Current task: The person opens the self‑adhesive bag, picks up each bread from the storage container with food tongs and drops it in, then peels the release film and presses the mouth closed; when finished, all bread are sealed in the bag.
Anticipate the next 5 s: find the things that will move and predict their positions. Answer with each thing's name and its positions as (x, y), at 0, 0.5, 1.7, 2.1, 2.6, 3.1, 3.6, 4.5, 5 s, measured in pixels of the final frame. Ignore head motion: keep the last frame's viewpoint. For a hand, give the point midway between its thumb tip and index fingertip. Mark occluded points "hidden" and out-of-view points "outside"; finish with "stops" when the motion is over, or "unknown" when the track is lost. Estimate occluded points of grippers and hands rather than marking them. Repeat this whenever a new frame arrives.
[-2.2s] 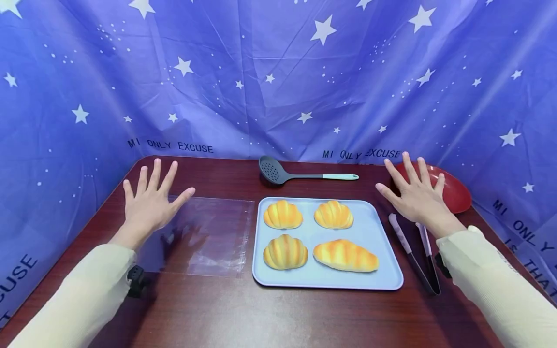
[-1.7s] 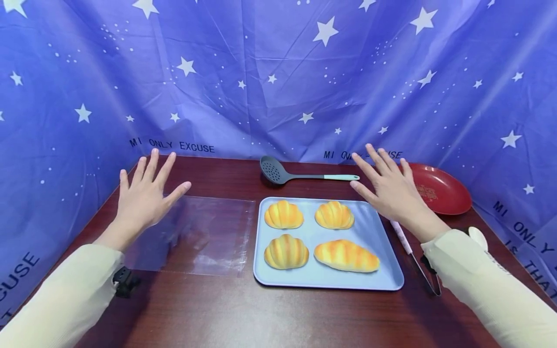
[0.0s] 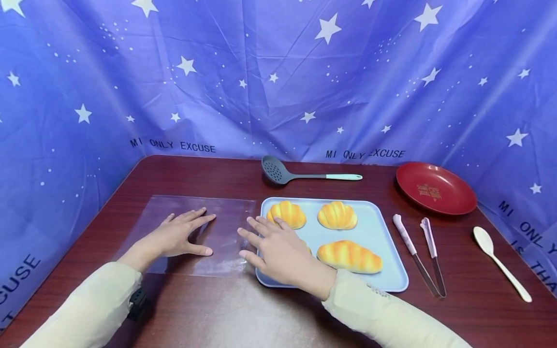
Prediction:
left hand: (216, 236) (212, 235) (207, 234) (205, 231) (200, 230) (181, 236) (185, 233) (195, 231) (191, 228)
right hand: (242, 243) (233, 246) stops

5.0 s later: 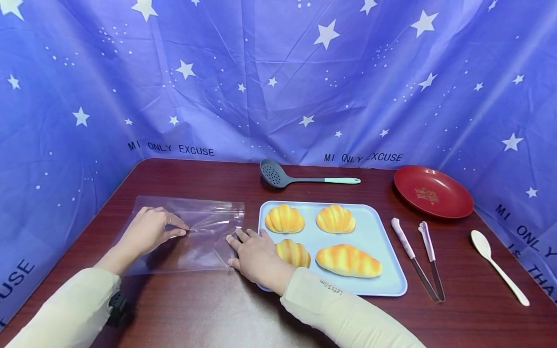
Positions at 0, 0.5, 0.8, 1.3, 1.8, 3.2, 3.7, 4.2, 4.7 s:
clear plastic self-adhesive bag: (184, 234) (182, 230) (178, 227) (174, 223) (182, 228) (187, 229) stops
left hand: (189, 231) (178, 220) (171, 215) (178, 211) (179, 214) (185, 217) stops
right hand: (230, 251) (230, 251) (230, 251) (230, 251) (230, 251) (239, 237) (273, 214) (323, 209) (386, 203)

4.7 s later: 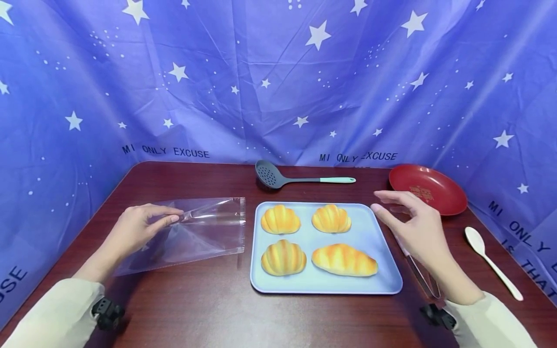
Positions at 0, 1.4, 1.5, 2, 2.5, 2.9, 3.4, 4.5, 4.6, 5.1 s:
pink-tipped food tongs: (417, 256) (416, 256) (417, 255) (424, 247) (427, 239) (419, 237) (404, 244) (395, 254) stops
right hand: (379, 201) (422, 253) (422, 253) (426, 244) (426, 244) (416, 239) (400, 248) (390, 260) stops

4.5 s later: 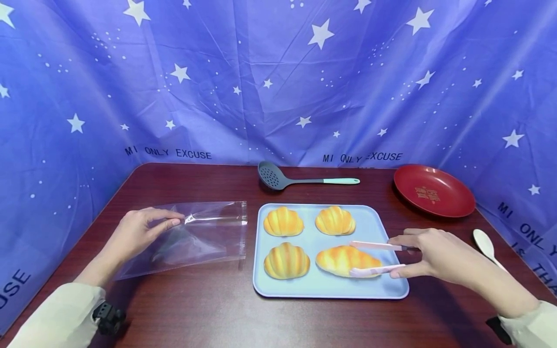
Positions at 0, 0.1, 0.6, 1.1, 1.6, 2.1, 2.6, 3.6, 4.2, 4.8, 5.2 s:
pink-tipped food tongs: (400, 258) (400, 257) (404, 259) (403, 259) (405, 250) (365, 232) (310, 225) (249, 225) (230, 230) (220, 232) (219, 232)
long golden bread loaf: (349, 261) (349, 261) (350, 259) (350, 260) (350, 245) (313, 224) (265, 222) (207, 230) (187, 236) (178, 239) (178, 238)
right hand: (395, 264) (395, 263) (399, 265) (398, 264) (402, 253) (359, 234) (305, 228) (243, 229) (226, 237) (217, 241) (217, 242)

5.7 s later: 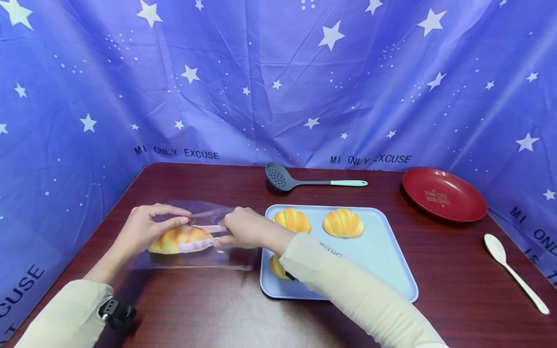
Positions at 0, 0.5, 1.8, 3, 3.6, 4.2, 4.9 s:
pink-tipped food tongs: (220, 235) (212, 237) (239, 224) (328, 215) (346, 234) (347, 252) (342, 256)
round striped croissant: (279, 268) (279, 268) (279, 268) (279, 268) (279, 268) (279, 268) (296, 258)
right hand: (224, 244) (216, 245) (239, 225) (332, 215) (347, 237) (347, 255) (342, 257)

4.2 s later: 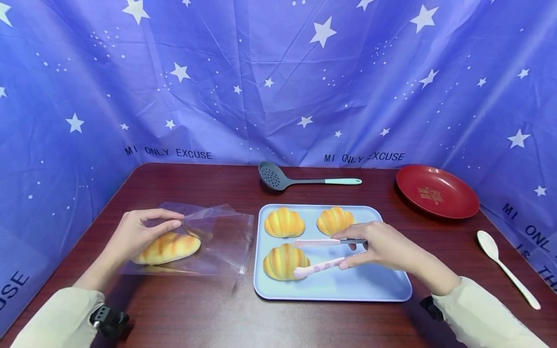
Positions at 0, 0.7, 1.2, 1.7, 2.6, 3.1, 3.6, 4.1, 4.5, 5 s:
pink-tipped food tongs: (340, 252) (336, 256) (322, 239) (285, 227) (259, 227) (240, 223) (228, 224) (224, 224) (214, 226) (218, 222)
round striped croissant: (286, 262) (285, 261) (268, 236) (233, 225) (214, 226) (194, 219) (185, 220) (182, 220) (173, 222) (172, 225)
left hand: (184, 222) (184, 222) (183, 221) (182, 218) (182, 217) (179, 213) (182, 211) (184, 211) (183, 212) (178, 211)
right hand: (340, 255) (336, 256) (321, 240) (284, 228) (258, 229) (237, 223) (225, 223) (217, 226) (208, 232) (213, 224)

